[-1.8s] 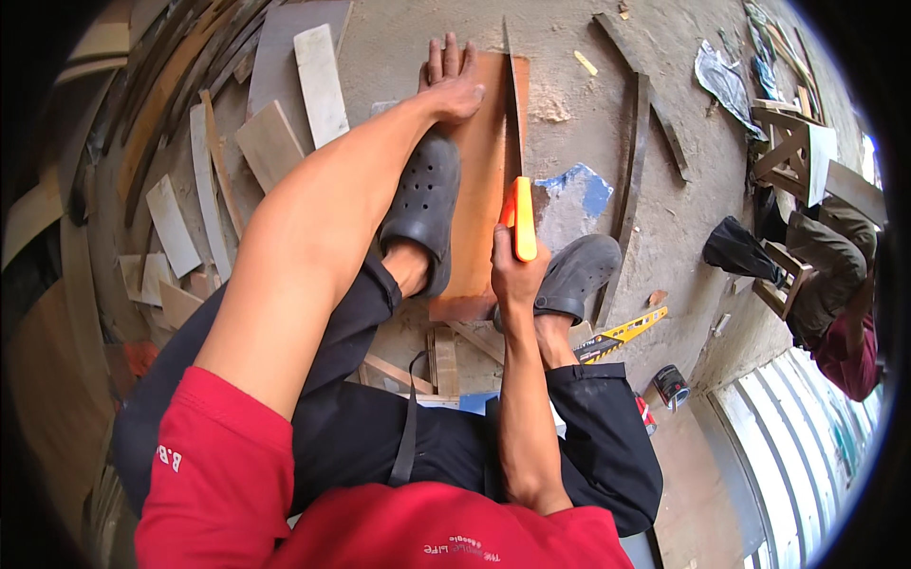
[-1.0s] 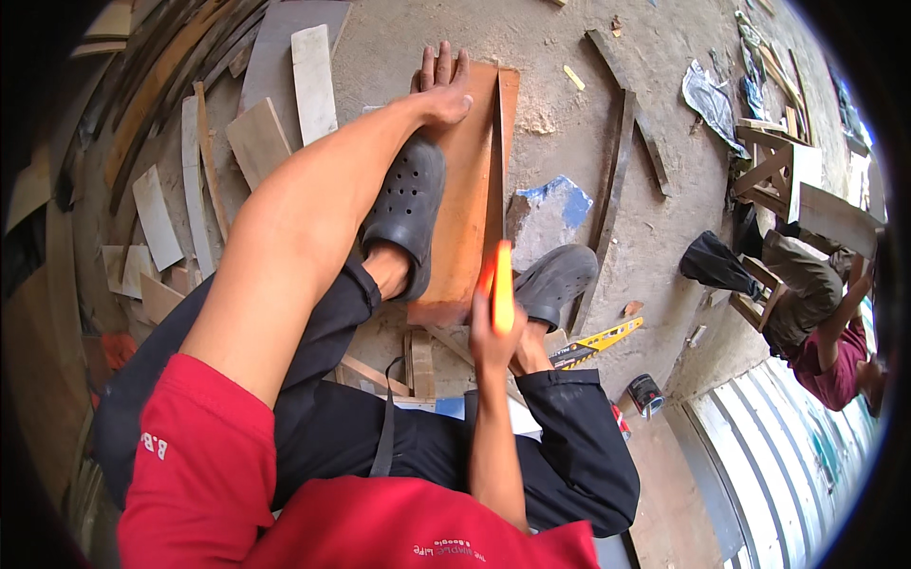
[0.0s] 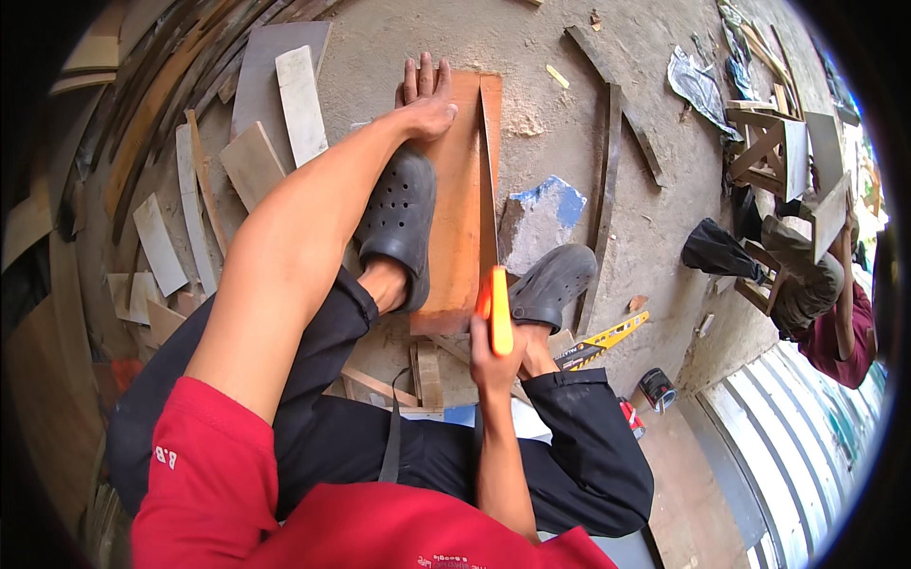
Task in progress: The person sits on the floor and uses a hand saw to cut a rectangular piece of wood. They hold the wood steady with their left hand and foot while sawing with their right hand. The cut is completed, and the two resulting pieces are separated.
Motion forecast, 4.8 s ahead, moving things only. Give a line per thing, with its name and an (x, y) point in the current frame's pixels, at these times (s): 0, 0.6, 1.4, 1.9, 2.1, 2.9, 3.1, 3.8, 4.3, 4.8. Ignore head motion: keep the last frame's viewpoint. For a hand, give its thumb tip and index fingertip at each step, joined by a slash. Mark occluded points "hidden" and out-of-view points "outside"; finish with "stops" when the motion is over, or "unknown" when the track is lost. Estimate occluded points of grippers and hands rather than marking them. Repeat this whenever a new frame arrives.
hand saw with orange and yellow handle: (494, 239) (500, 187) (500, 181) (511, 159) (504, 190) (510, 246) (502, 193) (504, 212) (509, 253) (507, 200)
right hand: (477, 296)/(479, 308) (486, 259)/(490, 277) (498, 228)/(491, 253) (503, 218)/(500, 254) (494, 258)/(491, 291) (487, 321)/(487, 339) (478, 281)/(485, 301) (480, 303)/(484, 321) (484, 331)/(486, 348) (483, 295)/(486, 315)

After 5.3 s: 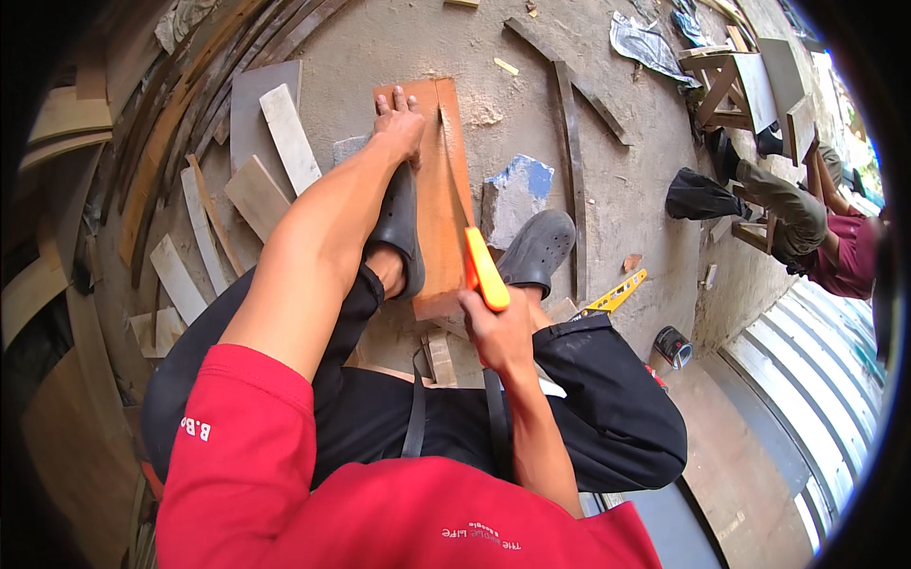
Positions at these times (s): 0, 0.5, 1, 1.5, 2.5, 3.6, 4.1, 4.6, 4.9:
hand saw with orange and yellow handle: (465, 212) (469, 183) (477, 222) (464, 177) (467, 179) (474, 221) (466, 185) (474, 226) (468, 210)
right hand: (462, 285)/(469, 301) (467, 265)/(474, 281) (469, 292)/(475, 308) (463, 260)/(470, 276) (461, 260)/(471, 279) (466, 299)/(472, 318) (461, 270)/(467, 288) (473, 303)/(479, 320) (466, 291)/(470, 305)

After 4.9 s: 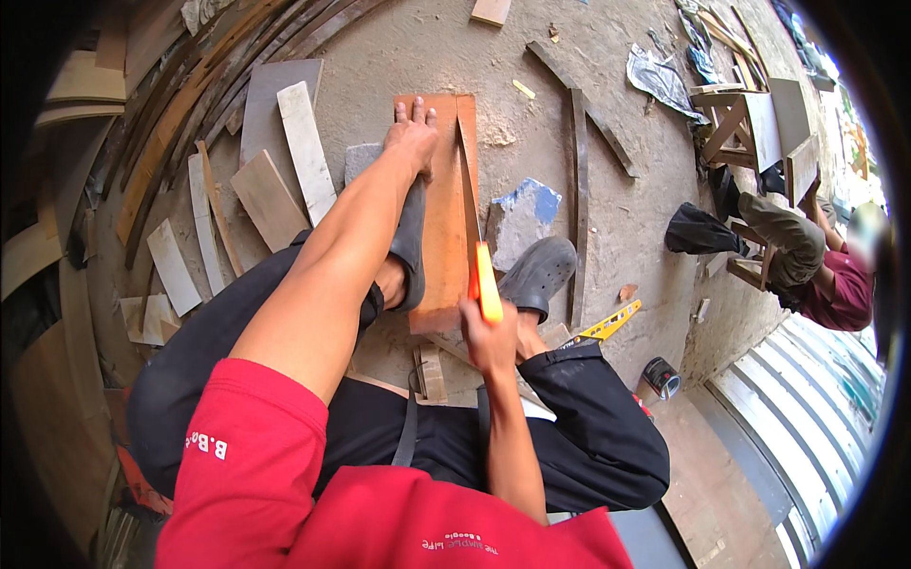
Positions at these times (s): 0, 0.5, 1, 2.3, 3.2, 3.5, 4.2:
hand saw with orange and yellow handle: (475, 228) (479, 229) (479, 214) (479, 201) (462, 233) (449, 254) (482, 239)
right hand: (466, 309)/(470, 323) (467, 296)/(471, 309) (472, 295)/(475, 313) (467, 277)/(470, 293) (448, 297)/(455, 310) (429, 327)/(435, 333) (473, 300)/(476, 319)

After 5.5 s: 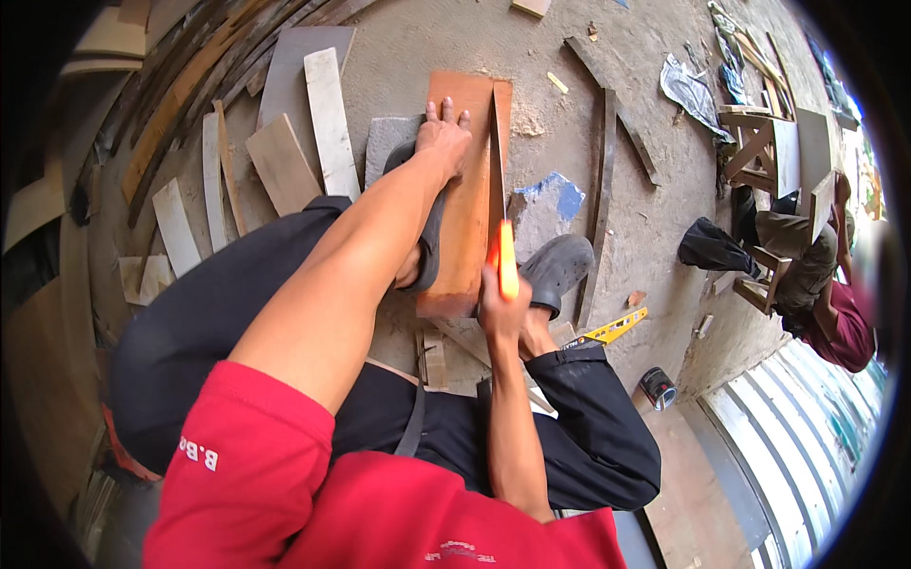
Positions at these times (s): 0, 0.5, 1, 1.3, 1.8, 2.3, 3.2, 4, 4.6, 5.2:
hand saw with orange and yellow handle: (501, 205) (496, 242) (504, 200) (494, 250) (508, 164) (498, 194) (492, 251) (500, 202) (491, 210) (536, 325)
right hand: (487, 273)/(487, 284) (480, 297)/(481, 309) (489, 262)/(490, 274) (478, 302)/(480, 313) (487, 231)/(486, 246) (483, 264)/(483, 278) (477, 295)/(477, 296) (486, 257)/(487, 268) (477, 271)/(479, 279) (518, 397)/(513, 407)

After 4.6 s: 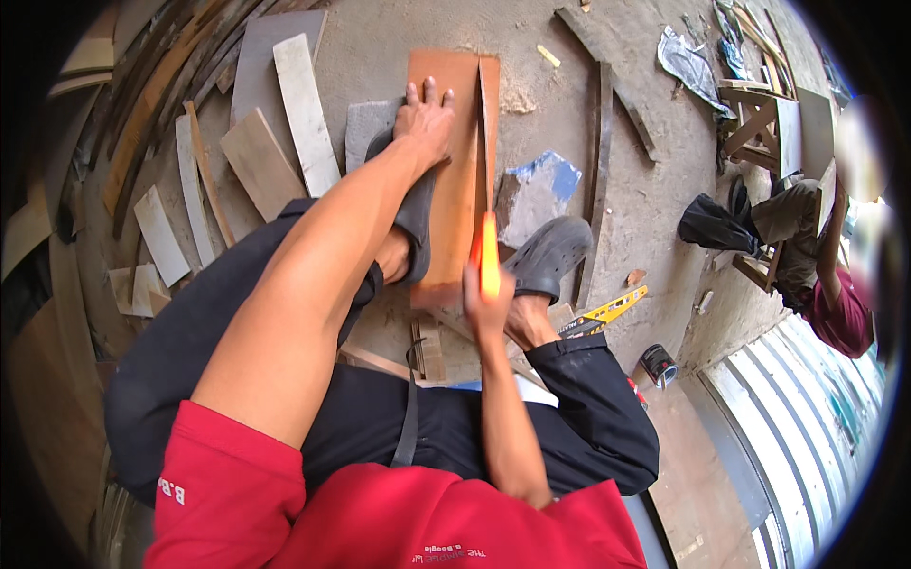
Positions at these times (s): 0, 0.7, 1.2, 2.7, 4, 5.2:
hand saw with orange and yellow handle: (484, 196) (534, 319) (678, 363) (662, 330) (541, 256) (502, 199)
left hand: (446, 155)/(449, 91) (443, 152)/(448, 84) (492, 240)/(508, 196) (537, 189)/(536, 145) (445, 150)/(444, 100) (445, 160)/(458, 98)
right hand: (472, 261)/(474, 269) (518, 392)/(513, 402) (632, 435)/(615, 449) (623, 413)/(608, 425) (537, 329)/(527, 342) (492, 273)/(493, 285)

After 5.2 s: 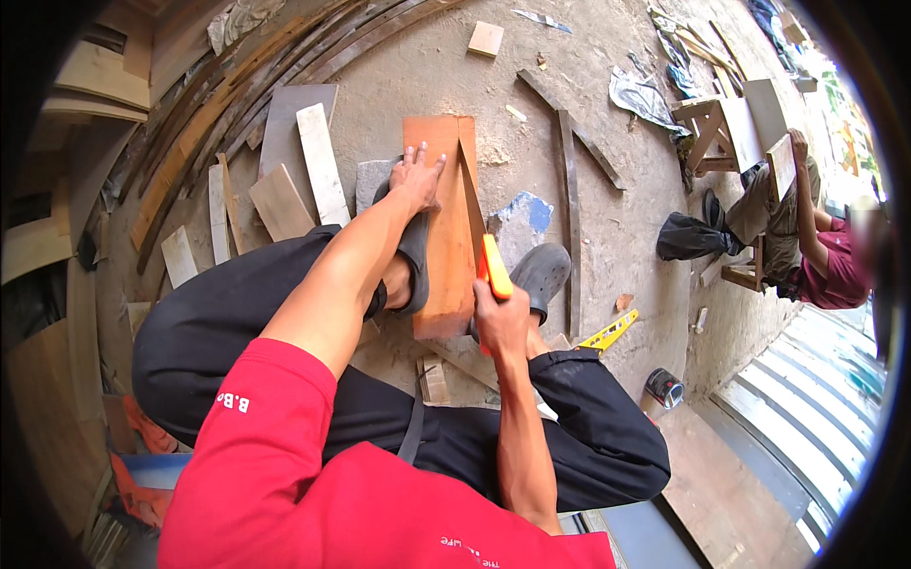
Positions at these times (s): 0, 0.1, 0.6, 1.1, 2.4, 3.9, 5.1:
hand saw with orange and yellow handle: (480, 225) (482, 254) (486, 264) (491, 260) (479, 201) (484, 202) (475, 227)
right hand: (478, 287)/(481, 300) (479, 317)/(479, 325) (483, 326)/(485, 339) (490, 321)/(491, 330) (473, 251)/(476, 267) (472, 245)/(473, 264) (463, 280)/(469, 292)

